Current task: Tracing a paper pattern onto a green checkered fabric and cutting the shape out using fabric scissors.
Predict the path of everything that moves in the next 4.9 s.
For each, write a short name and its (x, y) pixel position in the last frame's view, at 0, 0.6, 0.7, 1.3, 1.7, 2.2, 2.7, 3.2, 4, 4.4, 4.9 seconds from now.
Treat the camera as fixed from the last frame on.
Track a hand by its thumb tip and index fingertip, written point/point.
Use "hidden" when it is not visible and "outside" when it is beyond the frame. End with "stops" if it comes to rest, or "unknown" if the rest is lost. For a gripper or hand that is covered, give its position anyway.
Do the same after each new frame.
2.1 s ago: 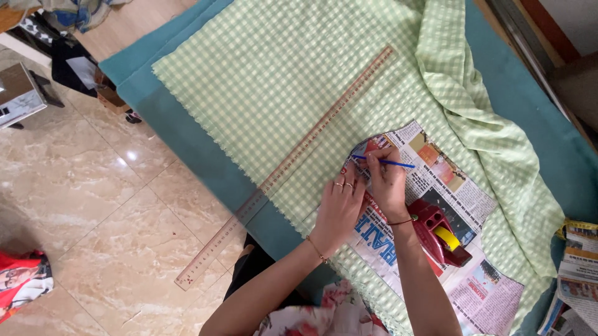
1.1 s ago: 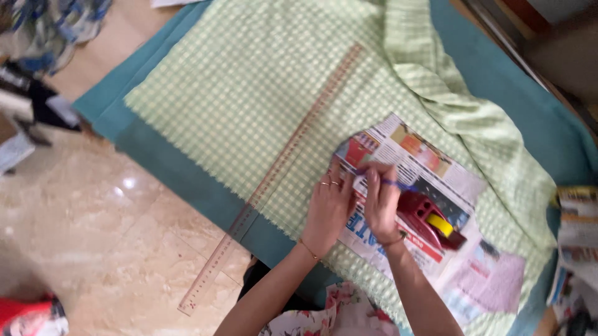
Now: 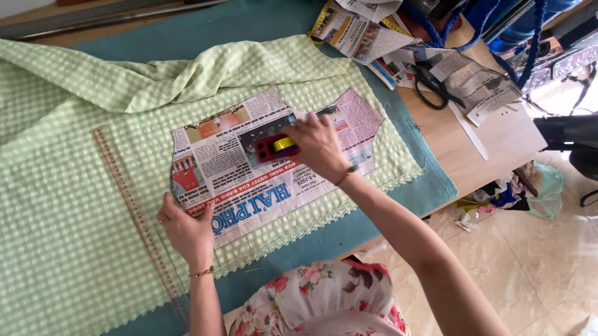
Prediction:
newspaper pattern piece: (266, 161) (227, 160) (181, 158) (29, 220) (47, 219) (48, 209) stops
red tape dispenser: (280, 147) (440, 135) (434, 138) (433, 132) (437, 131) (420, 147) stops
thin blue pen: (384, 152) (452, 138) (445, 140) (444, 134) (443, 136) (241, 251) (254, 305) (406, 253) (443, 188) (388, 136) (349, 104)
long clear ruler: (140, 229) (140, 229) (140, 229) (140, 229) (140, 229) (168, 296) (237, 317) (374, 216) (386, 171) (381, 162) (381, 158)
left hand: (213, 204)/(165, 195) (152, 207)/(147, 203) (108, 218)/(104, 214) outside (55, 325)/outside outside outside (303, 180)/(289, 154) (355, 153)/(333, 119) stops
right hand: (286, 161)/(281, 131) (433, 149)/(454, 129) (430, 153)/(448, 133) (428, 148)/(447, 134) (428, 153)/(449, 140) (237, 246)/(220, 224) (259, 315)/(232, 294) (391, 249)/(396, 223) (436, 177)/(429, 166) (382, 132)/(379, 133) (343, 101)/(341, 102)

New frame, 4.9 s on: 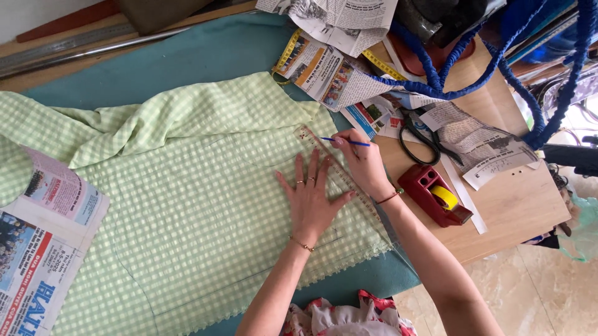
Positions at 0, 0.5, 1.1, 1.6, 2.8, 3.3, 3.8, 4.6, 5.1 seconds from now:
thin blue pen: (346, 142) (344, 147) (340, 142) (366, 173) (431, 266) (507, 241) (449, 201) (448, 220) (448, 220)
long clear ruler: (378, 215) (374, 215) (374, 215) (374, 217) (436, 284) (428, 284) stops
large black scissors: (425, 140) (425, 140) (425, 140) (425, 140) (425, 140) (425, 140) (425, 140) (425, 140) (442, 150)
printed newspaper scrap: (477, 145) (477, 145) (477, 145) (477, 145) (477, 145) (477, 145) (477, 145) (477, 145) (508, 159)
left hand: (354, 195)/(326, 158) (349, 195)/(323, 157) (350, 194)/(324, 157) (351, 195)/(324, 157) (322, 282)/(302, 248) (318, 286)/(300, 254) (319, 284)/(299, 253) (323, 286)/(305, 255) (324, 289)/(307, 258)
right hand: (338, 140)/(336, 139) (337, 147)/(338, 146) (335, 151)/(343, 152) (355, 175)/(357, 172) (417, 253)/(431, 238) (495, 230)/(489, 224) (442, 184)/(438, 182) (441, 160)/(450, 144) (449, 159)/(463, 139)

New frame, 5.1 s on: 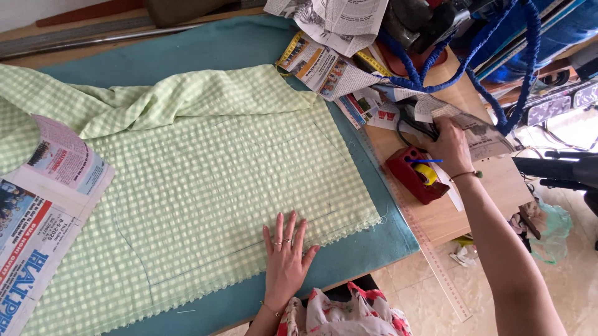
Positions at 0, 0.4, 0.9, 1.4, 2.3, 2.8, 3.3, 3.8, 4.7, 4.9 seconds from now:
large black scissors: (418, 126) (467, 147) (524, 284) (407, 311) (428, 271) (420, 185) (463, 206) (449, 188) (423, 187) (422, 186)
printed newspaper scrap: (470, 129) (469, 123) (446, 157) (446, 157) (446, 157) (446, 157) (446, 157) (446, 157) hidden hidden
left hand: (318, 246)/(302, 219) (316, 245)/(303, 218) (318, 251)/(313, 226) (325, 250)/(319, 223) (361, 270)/(357, 251) (334, 248)/(346, 234) (365, 233)/(371, 230) (369, 220)/(374, 226) stops
right hand: (424, 139)/(435, 122) (489, 171)/(505, 164) outside/(498, 294) (415, 331)/(403, 306) (444, 303)/(437, 274) (432, 211)/(432, 180) (486, 214)/(452, 202) (485, 186)/(451, 182) (441, 195)/(411, 188) (439, 196)/(409, 188)

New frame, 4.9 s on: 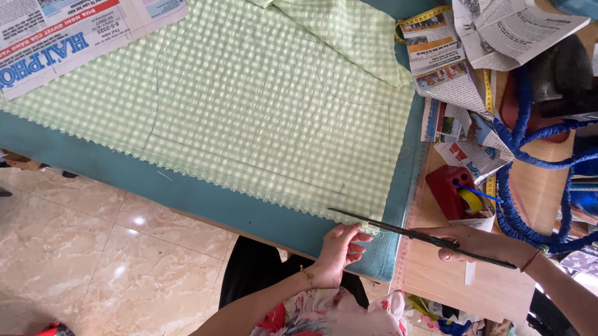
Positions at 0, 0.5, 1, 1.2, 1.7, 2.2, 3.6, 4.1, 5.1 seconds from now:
large black scissors: (427, 239) (403, 231) (397, 227) (384, 221) (376, 218) (358, 212) (315, 200) (293, 195) (260, 181)
left hand: (358, 225)/(359, 233) (358, 224)/(359, 231) (358, 223)/(361, 231) (360, 224)/(362, 231) (359, 225)/(363, 233) (363, 224)/(364, 233) (379, 232)/(384, 237) (383, 230)/(387, 238) (243, 194)/(249, 188)
right hand: (434, 258)/(414, 231) (414, 246)/(398, 227) (404, 239)/(390, 223) (394, 234)/(380, 221) (381, 232)/(373, 217) (367, 222)/(360, 217) (320, 204)/(326, 214) (295, 199)/(309, 209) (262, 183)/(274, 195)

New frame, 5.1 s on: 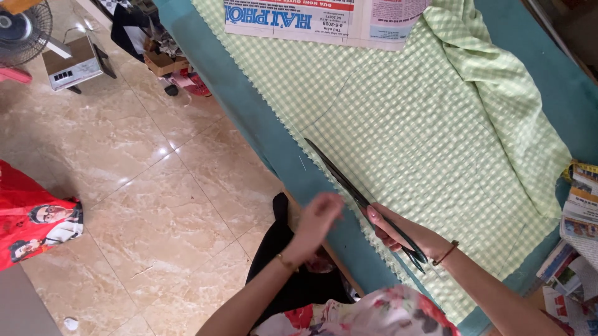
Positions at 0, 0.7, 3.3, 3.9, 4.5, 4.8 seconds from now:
large black scissors: (366, 207) (358, 192) (253, 198) (247, 179) (247, 183) (257, 166)
left hand: (339, 208)/(343, 204) (318, 171)/(319, 163) (275, 113)/(284, 103) (275, 110)/(285, 101) stops
right hand: (371, 211)/(368, 226) (365, 194)/(354, 210) (230, 211)/(249, 209) (224, 180)/(242, 184) (229, 182)/(243, 184) (242, 164)/(256, 167)

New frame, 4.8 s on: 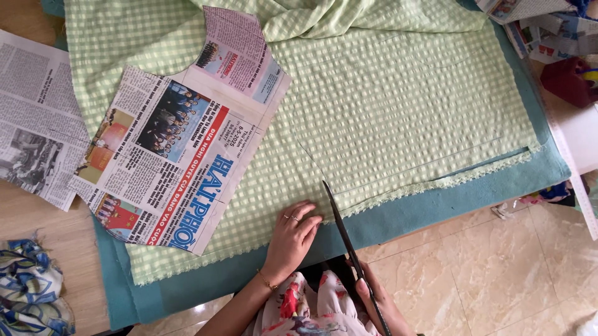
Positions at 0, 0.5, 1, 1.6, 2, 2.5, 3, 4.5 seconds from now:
large black scissors: (357, 263) (363, 251) (366, 234) (358, 218) (348, 215) (329, 212) (305, 212) (290, 172)
green checkered fabric: (299, 117) (299, 117) (299, 117) (299, 117) (305, 110) (304, 103) (308, 97) (323, 87)
left hand: (317, 225)/(318, 218) (316, 228)/(318, 222) (317, 229)/(318, 223) (318, 230)/(318, 224) (303, 225)/(304, 219) (259, 223)/(262, 222) (229, 214)/(230, 215) (213, 215)/(212, 211)
right hand: (357, 280)/(352, 263) (364, 261)/(354, 250) (369, 242)/(357, 233) (357, 226)/(347, 217) (349, 221)/(336, 219) (329, 217)/(316, 217) (305, 213)/(291, 216) (290, 170)/(274, 177)

